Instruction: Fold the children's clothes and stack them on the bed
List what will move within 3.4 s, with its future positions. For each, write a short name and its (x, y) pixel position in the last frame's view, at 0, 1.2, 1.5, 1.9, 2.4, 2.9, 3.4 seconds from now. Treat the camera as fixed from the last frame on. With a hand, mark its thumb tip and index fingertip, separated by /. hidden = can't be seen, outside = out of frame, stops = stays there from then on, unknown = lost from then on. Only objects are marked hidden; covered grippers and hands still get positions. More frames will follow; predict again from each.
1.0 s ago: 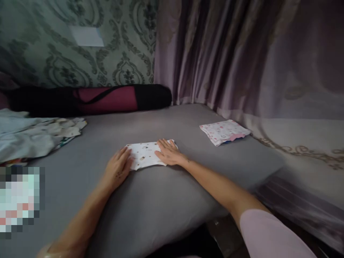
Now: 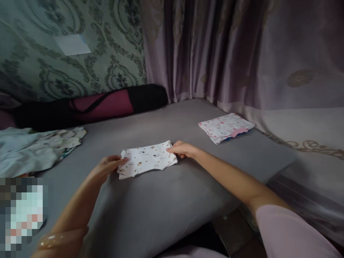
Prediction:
folded white garment with small colorful print: (147, 158) (227, 122) (228, 122) (226, 126) stops
left hand: (131, 159)/(124, 163) (214, 127)/(211, 119) (219, 127)/(214, 120) (219, 130)/(216, 124) (219, 131)/(219, 127) (213, 137)/(214, 130) (133, 147)/(132, 142)
right hand: (167, 151)/(172, 153) (246, 117)/(241, 114) (248, 115)/(243, 114) (244, 122)/(239, 122) (231, 116)/(236, 116) (232, 115)/(237, 115) (215, 120)/(220, 119)

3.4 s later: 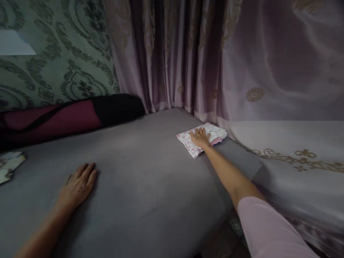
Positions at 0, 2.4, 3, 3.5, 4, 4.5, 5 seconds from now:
white baby cardigan with bear print: hidden outside outside (21, 238) (42, 244) (74, 240) (82, 230)
right hand: (191, 131)/(196, 129) (124, 197)/(122, 182) (116, 189)/(113, 179) (37, 193)/(40, 194) (97, 154)/(101, 152) (110, 165)/(113, 162) (111, 155)/(121, 158)

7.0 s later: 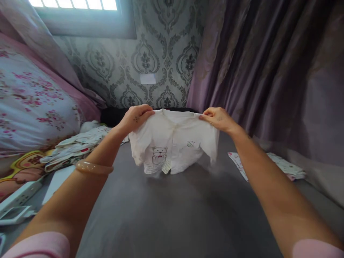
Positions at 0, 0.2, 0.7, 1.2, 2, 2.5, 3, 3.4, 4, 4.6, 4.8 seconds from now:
white baby cardigan with bear print: (173, 141) (173, 134) (181, 136) (179, 139) (180, 193) (176, 190) (174, 178) (173, 178) (171, 175) stops
left hand: (153, 113)/(152, 114) (153, 110)/(154, 110) (154, 112)/(156, 118) (148, 113)/(147, 110) (152, 148)/(153, 148) (157, 153)/(155, 154) (160, 147)/(158, 148) (163, 144)/(161, 146) (162, 144)/(160, 144) (189, 152)/(192, 151) (189, 151)/(191, 149)
right hand: (198, 117)/(201, 119) (202, 114)/(202, 116) (207, 103)/(205, 106) (212, 112)/(211, 109) (204, 143)/(202, 146) (190, 153)/(192, 154) (183, 146)/(182, 146) (182, 144)/(181, 145) (190, 141)/(187, 143) (215, 168)/(217, 169) (222, 154)/(221, 155)

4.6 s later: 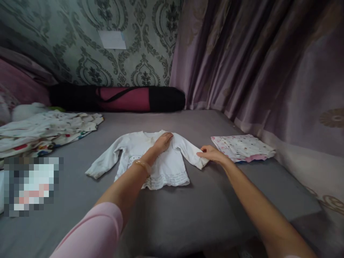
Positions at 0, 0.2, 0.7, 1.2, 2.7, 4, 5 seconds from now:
left hand: (171, 138)/(175, 137) (171, 137)/(174, 134) (180, 145)/(174, 134) (183, 145)/(175, 134) (95, 163)/(89, 168) (80, 146)/(64, 146) (118, 182)/(119, 173)
right hand: (198, 153)/(200, 155) (205, 139)/(205, 139) (207, 138)/(208, 139) (207, 137)/(209, 139) (147, 133)/(143, 132) (140, 135)/(140, 127) (188, 178)/(183, 169)

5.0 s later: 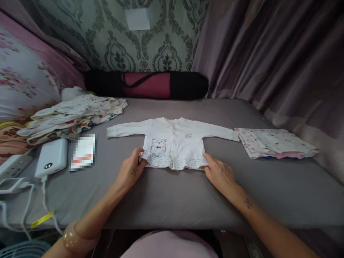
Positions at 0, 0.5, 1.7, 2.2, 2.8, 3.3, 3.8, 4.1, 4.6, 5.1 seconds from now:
left hand: (144, 159)/(145, 152) (141, 162)/(145, 159) (171, 168)/(170, 165) (174, 163)/(173, 165) (169, 167)/(170, 168) (174, 169)/(177, 158) (142, 155)/(139, 156) (144, 157)/(140, 163) (141, 155)/(140, 163) (139, 157)/(138, 164)
right hand: (209, 165)/(204, 156) (214, 166)/(206, 155) (182, 163)/(179, 166) (183, 150)/(183, 154) (177, 175)/(171, 173) (190, 156)/(187, 145) (185, 129)/(182, 128) (176, 125)/(180, 119) (165, 124)/(165, 119) (154, 127)/(158, 119)

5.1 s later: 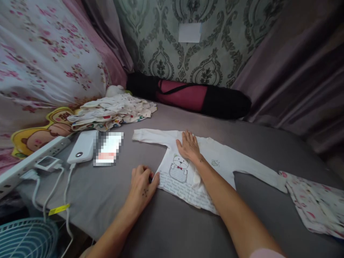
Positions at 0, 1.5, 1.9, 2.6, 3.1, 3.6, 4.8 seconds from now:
left hand: (158, 174)/(154, 182) (136, 134)/(132, 131) (147, 130)/(145, 128) (157, 137)/(154, 129) (189, 149)/(187, 140) (188, 156)/(186, 144) (167, 185)/(174, 171)
right hand: (178, 141)/(183, 133) (174, 131)/(174, 131) (174, 131)/(173, 130) (185, 136)/(183, 131) (210, 151)/(211, 143) (214, 158)/(213, 147) (195, 227)/(190, 196)

